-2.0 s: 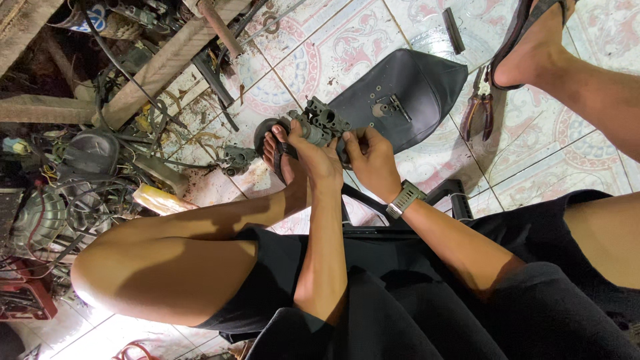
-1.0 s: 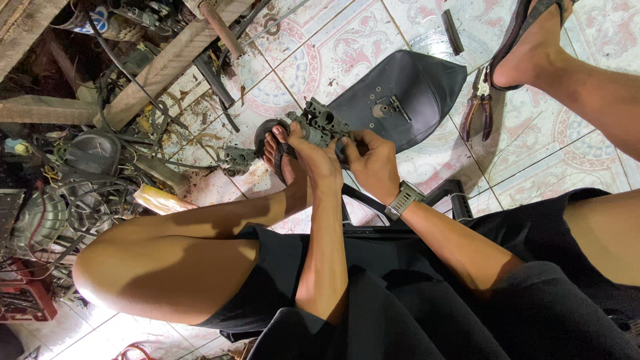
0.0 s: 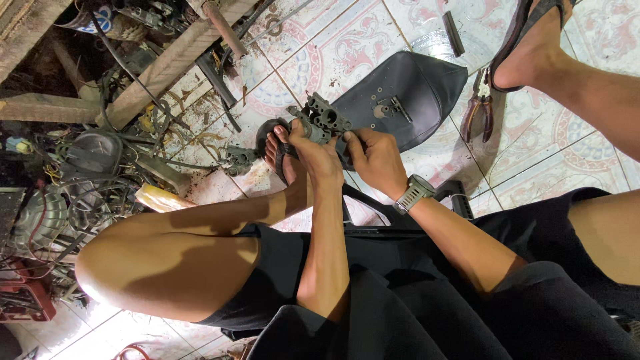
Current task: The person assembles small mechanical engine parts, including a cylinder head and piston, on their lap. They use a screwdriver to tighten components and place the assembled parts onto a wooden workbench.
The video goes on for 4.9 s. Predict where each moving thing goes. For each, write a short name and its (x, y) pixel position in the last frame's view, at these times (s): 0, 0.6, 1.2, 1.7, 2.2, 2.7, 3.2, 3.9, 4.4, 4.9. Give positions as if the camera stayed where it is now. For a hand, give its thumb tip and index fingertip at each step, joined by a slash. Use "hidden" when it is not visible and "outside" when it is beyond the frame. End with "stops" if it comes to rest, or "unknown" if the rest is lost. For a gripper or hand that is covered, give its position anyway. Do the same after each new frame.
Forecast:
dark grey carburetor: (322, 119) (321, 116) (333, 138) (304, 141) outside outside outside stops
left hand: (294, 122)/(295, 117) (297, 120)/(305, 109) (306, 117)/(316, 110) (294, 76)/(299, 78) outside outside outside outside outside outside
right hand: (349, 138)/(348, 150) (356, 142)/(355, 140) (363, 137)/(316, 93) (336, 170)/(290, 103) (227, 22)/outside outside outside outside outside outside

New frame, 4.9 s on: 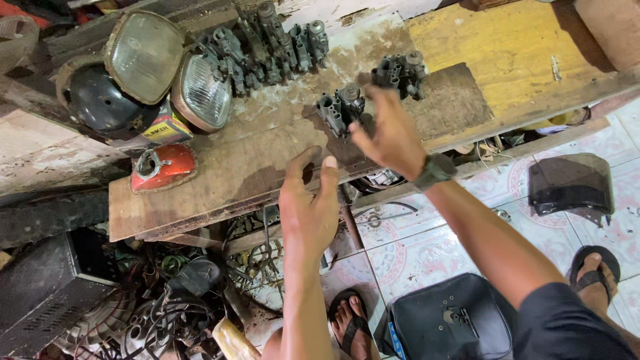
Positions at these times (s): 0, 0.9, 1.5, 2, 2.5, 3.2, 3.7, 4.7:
dark grey carburetor: (340, 109) (350, 69) (347, 21) (342, 29) (347, 37) (347, 37) (347, 37) hidden
grimy carburetor with dull float bowl: (400, 75) (400, 75) (400, 75) (400, 75) (400, 75) (433, 148) outside outside
left hand: (332, 162)/(319, 155) (320, 168)/(313, 156) (313, 171)/(310, 161) (311, 173)/(308, 162) (309, 179)/(303, 167) (370, 190)/(343, 194) (484, 347)/(461, 299) outside/(454, 332)
right hand: (355, 121)/(367, 87) (357, 70)/(366, 52) (351, 10)/outside (349, 25)/(352, 31) (416, 33)/outside (437, 140)/(445, 125) outside/(601, 343) outside

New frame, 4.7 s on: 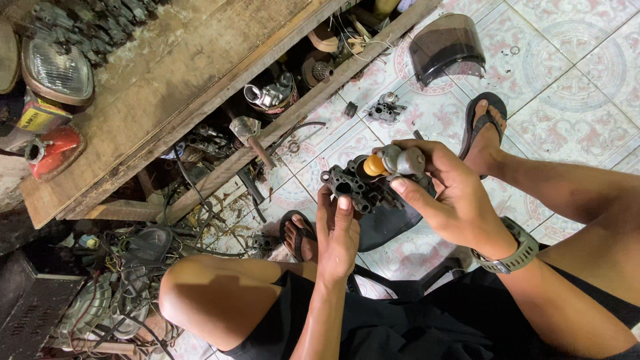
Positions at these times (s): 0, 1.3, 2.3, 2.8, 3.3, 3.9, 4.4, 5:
grimy carburetor with dull float bowl: (366, 182) (358, 194) (349, 192) (358, 187) (364, 193) (360, 194) (350, 197) (324, 201)
left hand: (344, 205)/(329, 188) (347, 213)/(351, 200) (346, 207)/(350, 193) (340, 203)/(344, 194) (345, 205)/(351, 190) (340, 205)/(349, 197) (340, 202)/(346, 199) (302, 210)/(299, 207)
right hand: (399, 189)/(400, 152) (380, 218)/(367, 168) (370, 202)/(365, 201) (410, 168)/(407, 171) (552, 106)/(536, 104) (387, 201)/(375, 170) (357, 206)/(360, 184) (551, 90)/(529, 92)

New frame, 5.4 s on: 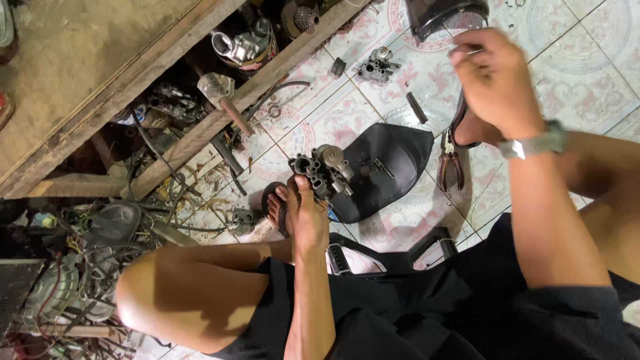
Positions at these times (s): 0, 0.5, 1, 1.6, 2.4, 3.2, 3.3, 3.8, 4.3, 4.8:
grimy carburetor with dull float bowl: (322, 172) (329, 181) (331, 174) (335, 169) (348, 174) (345, 195) (348, 194) hidden hidden hidden
carburetor with shiny silver bowl: (377, 66) (377, 66) (374, 64) (375, 66) (364, 69) (369, 91) (367, 96) (349, 159) (342, 172) (348, 166)
left hand: (297, 185)/(301, 175) (304, 187)/(302, 184) (309, 181)/(303, 180) (317, 171)/(315, 172) (334, 176)/(338, 176) (333, 192)/(329, 194) (327, 174)/(332, 182) (302, 163)/(339, 123) (295, 166)/(333, 134) (299, 158)/(338, 132)
right hand: (456, 60)/(453, 51) (401, 66)/(398, 54) (382, 66)/(376, 53) (383, 73)/(378, 54) (379, 78)/(373, 58) (391, 95)/(377, 62) (390, 104)/(377, 69) (373, 175)/(356, 110) (375, 164)/(369, 150) (376, 157)/(387, 145)

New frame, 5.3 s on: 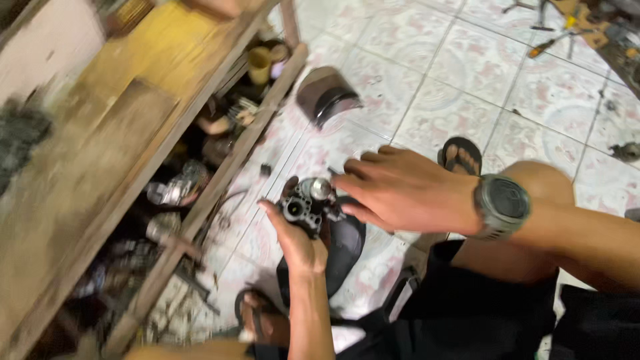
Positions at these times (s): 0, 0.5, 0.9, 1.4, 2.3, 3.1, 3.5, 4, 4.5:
carburetor with shiny silver bowl: (309, 203) (470, 57) (530, 40) (554, 38) (478, 108) (433, 137) (420, 144) (414, 149) (414, 153)
black and orange screwdriver: (545, 46) (545, 46) outside (615, 27) (529, 30) (430, 100) (421, 105) (423, 107) (428, 109)
left hand: (260, 208)/(295, 181) (435, 41)/(470, 42) (507, 19)/(532, 30) (531, 18)/(553, 28) (452, 94)/(485, 93) (405, 126)/(434, 117) (394, 134)/(418, 128) (391, 146)/(412, 133) (392, 147)/(410, 137)
right hand: (349, 210)/(351, 194) (601, 21)/(606, 18) (606, 35)/(622, 28) (592, 62)/(601, 56) (543, 12)/(529, 26) (448, 93)/(432, 83) (435, 72)/(426, 90) (455, 59)/(446, 59) (465, 63)/(451, 75)

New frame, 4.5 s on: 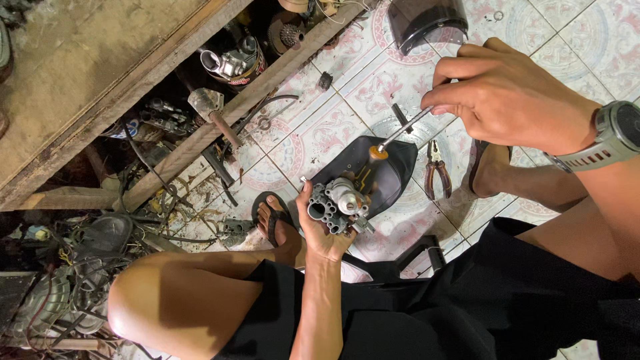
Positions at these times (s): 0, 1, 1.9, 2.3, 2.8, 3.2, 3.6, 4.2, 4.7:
carburetor with shiny silver bowl: (337, 206) (348, 207) (335, 194) (335, 185) (343, 180) (347, 183) (347, 182) stops
black and orange screwdriver: (380, 150) (388, 163) (396, 128) (446, 49) (482, 76) (447, 107) (447, 100) (446, 117) (450, 108)
left hand: (309, 187)/(342, 180) (323, 185)/(351, 183) (308, 174)/(347, 165) (291, 175)/(343, 161) (303, 179)/(347, 156) (305, 177)/(361, 160) (307, 175)/(363, 161) (313, 173)/(363, 159) (314, 172)/(366, 162)
right hand: (461, 102)/(430, 114) (455, 120)/(439, 139) (455, 112)/(423, 110) (437, 87)/(424, 83) (441, 129)/(417, 119) (409, 153)/(383, 151) (412, 144)/(389, 142) (397, 161)/(401, 150) (402, 155)/(382, 149)

